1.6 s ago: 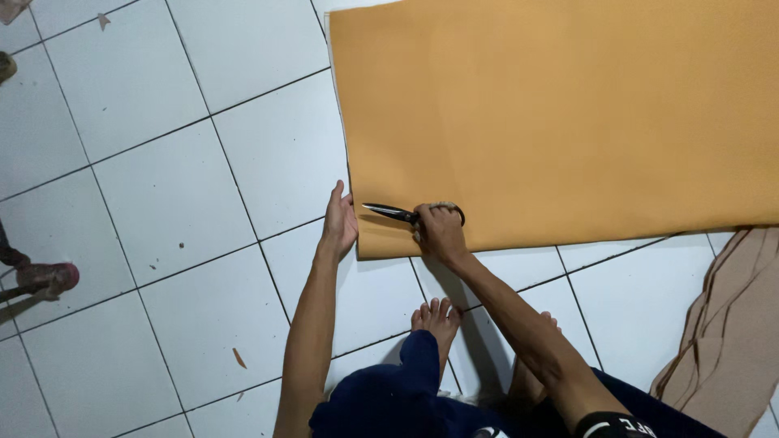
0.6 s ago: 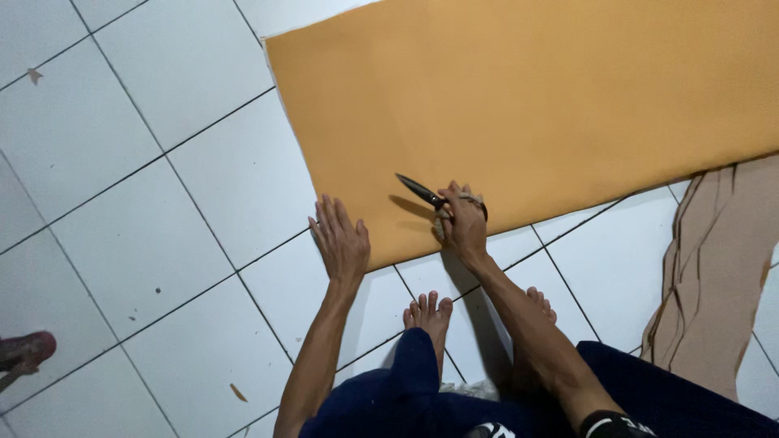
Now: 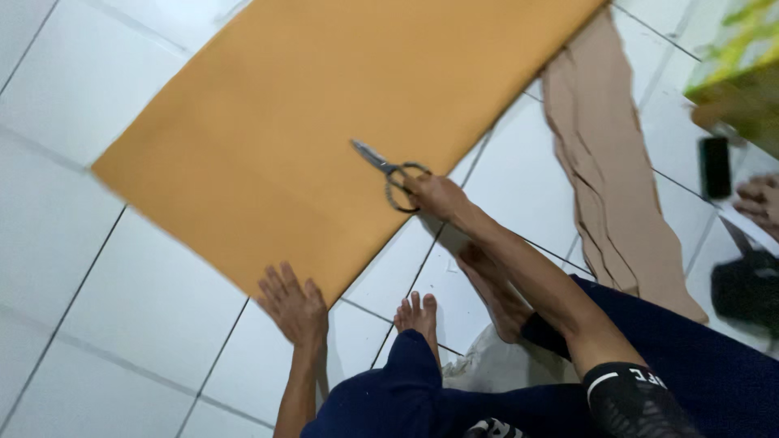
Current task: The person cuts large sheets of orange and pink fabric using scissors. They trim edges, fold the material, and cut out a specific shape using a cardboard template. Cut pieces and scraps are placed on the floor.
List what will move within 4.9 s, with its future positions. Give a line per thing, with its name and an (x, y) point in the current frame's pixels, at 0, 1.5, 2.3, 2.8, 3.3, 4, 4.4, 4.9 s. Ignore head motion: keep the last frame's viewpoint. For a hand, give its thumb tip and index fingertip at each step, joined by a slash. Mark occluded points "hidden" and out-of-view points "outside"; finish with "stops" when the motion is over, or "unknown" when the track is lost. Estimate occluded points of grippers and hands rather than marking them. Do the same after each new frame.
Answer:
left hand: (311, 278)/(280, 261) (602, 195)/(616, 177) (671, 255)/(673, 240) outside outside outside outside (717, 146)/(719, 152)
right hand: (407, 199)/(403, 188) outside outside outside outside outside outside outside/(778, 148)

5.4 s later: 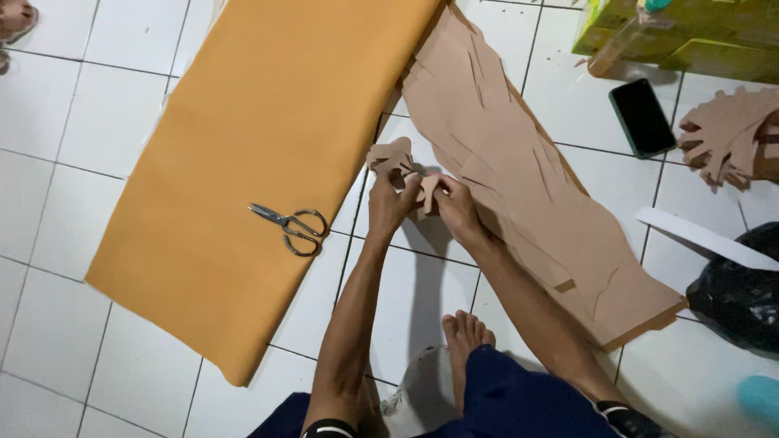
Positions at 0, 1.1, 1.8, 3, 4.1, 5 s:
tied bundle of pinkish cutouts: (397, 170) (400, 160) (405, 163) (406, 161) (402, 168) (477, 193)
U-shaped tan template: hidden hidden hidden hidden (445, 142) (502, 236)
left hand: (426, 160)/(403, 159) (421, 171)/(415, 154) (419, 161)/(410, 143) (427, 176)/(420, 132) (426, 156)/(413, 148) (480, 184)/(461, 202)
right hand: (413, 160)/(400, 155) (380, 115)/(384, 112) (394, 154)/(386, 152) (376, 130)/(390, 131) (431, 84)/(431, 97) (500, 205)/(486, 190)

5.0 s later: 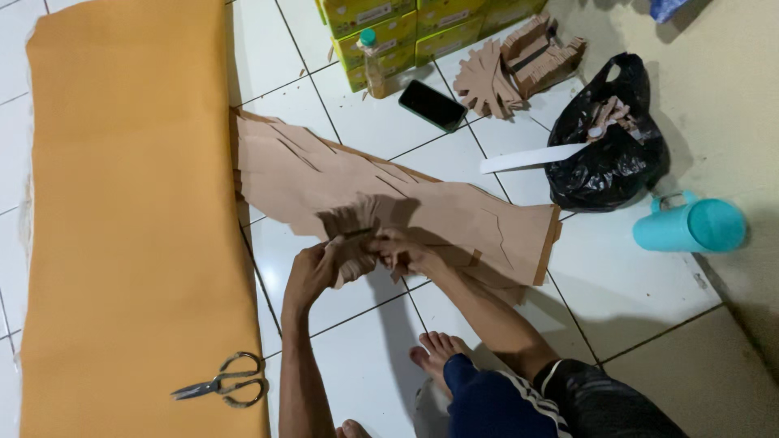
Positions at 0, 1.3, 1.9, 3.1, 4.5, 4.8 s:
tied bundle of pinkish cutouts: (353, 236) (520, 29) (520, 29) hidden hidden hidden
U-shaped tan template: (396, 255) (549, 167) (369, 203) outside outside outside
left hand: (340, 234)/(341, 255) (348, 283)/(346, 277) (299, 306)/(292, 291) outside outside outside
right hand: (361, 241)/(350, 233) (539, 160)/(543, 154) (337, 223)/(337, 198) (147, 389)/(133, 340) outside outside

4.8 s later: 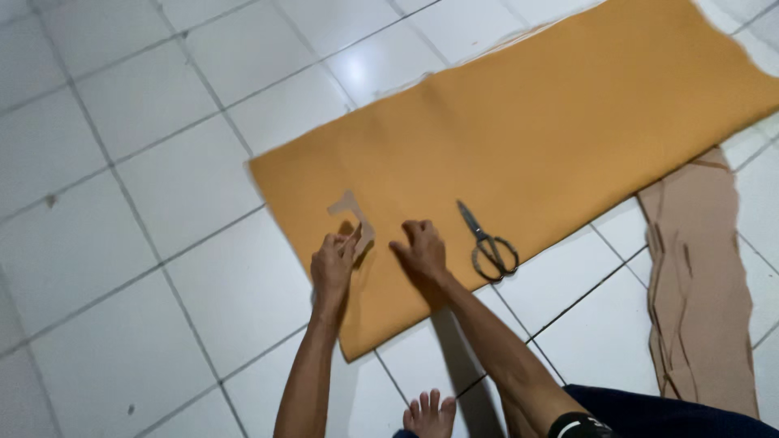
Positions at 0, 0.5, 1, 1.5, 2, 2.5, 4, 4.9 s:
U-shaped tan template: (363, 225) (346, 285) (331, 286) (331, 293) (327, 295) stops
U-shaped tan template: hidden (336, 241) (406, 223) (369, 271) (379, 258) (347, 261) (346, 265) (355, 277)
left hand: (352, 235)/(344, 235) (349, 274)/(354, 277) (344, 286)/(334, 267) (336, 282)/(312, 273) (336, 286)/(309, 277) (334, 289)/(313, 280) (334, 305)/(317, 301) (346, 332)/(337, 334)
right hand: (382, 235)/(398, 212) (333, 247)/(334, 218) (392, 230)/(390, 234) (369, 277)/(360, 253) (365, 258)/(361, 249) (336, 265)/(339, 245) (346, 288)/(345, 262) (463, 260)/(471, 239)

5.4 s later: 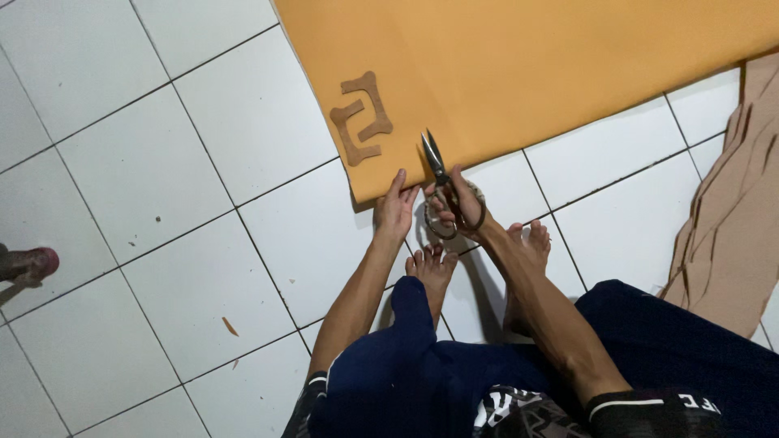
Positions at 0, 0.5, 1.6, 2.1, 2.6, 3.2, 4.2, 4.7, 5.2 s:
large metal scissors: (443, 183) (446, 236) (438, 206) (432, 189) (432, 191) (418, 159) (411, 143) (400, 119) (387, 96)
large folded orange fabric sheet: (517, 55) (513, 66) (510, 78) (511, 75) (506, 79) (495, 65) (496, 49) (499, 40) (496, 43)
U-shaped tan template: (346, 136) (346, 136) (346, 136) (346, 136) (346, 136) (349, 155) (345, 153) (346, 157) (349, 159)
left hand: (401, 166)/(401, 160) (404, 162)/(400, 154) (403, 170)/(403, 162) (406, 172)/(408, 165) (349, 156)/(365, 151) (369, 170)/(372, 164) (354, 133)/(358, 128) (352, 129)/(358, 122) (344, 115)/(353, 114)
right hand: (457, 152)/(421, 186) (438, 228)/(443, 252) (424, 193)/(431, 220) (422, 176)/(422, 208) (421, 179)/(425, 208) (414, 151)/(423, 187) (402, 139)/(413, 174) (387, 108)/(407, 145) (375, 88)/(384, 122)

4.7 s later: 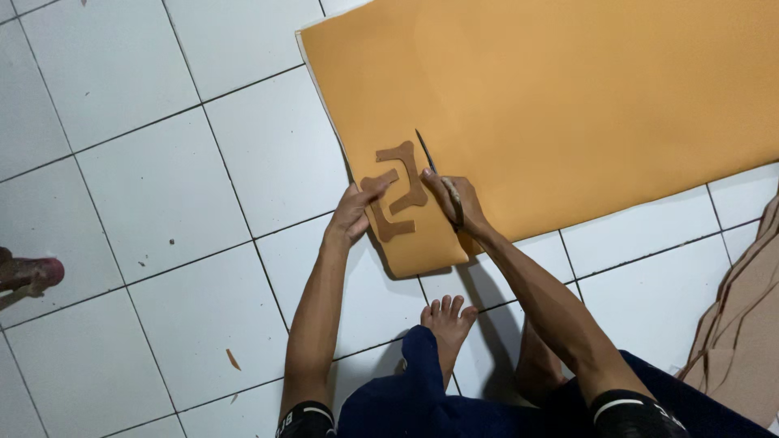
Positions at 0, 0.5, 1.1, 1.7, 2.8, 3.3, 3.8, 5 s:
large metal scissors: (438, 180) (428, 154) (420, 139) (410, 120) (391, 80) (389, 76) (394, 54) (496, 186)
large folded orange fabric sheet: (548, 109) (548, 114) (551, 108) (552, 105) (538, 108) (541, 105) (571, 102) (571, 102)
narrow orange fabric strip: hidden hidden hidden hidden hidden hidden (370, 159) (301, 148)
U-shaped tan template: (377, 211) (381, 216) (381, 216) (381, 216) (381, 216) (381, 216) (381, 216) (314, 209)
left hand: (383, 176)/(389, 166) (376, 160)/(384, 157) (371, 146)/(375, 139) (364, 131)/(365, 121) (342, 94)/(341, 79) (344, 98)/(341, 82) (338, 93)/(333, 74) (359, 201)/(327, 182)
right hand: (424, 164)/(439, 200) (414, 142)/(417, 172) (408, 129)/(413, 163) (396, 107)/(405, 145) (379, 68)/(390, 109) (377, 64)/(392, 103) (375, 46)/(393, 85) (484, 190)/(501, 176)

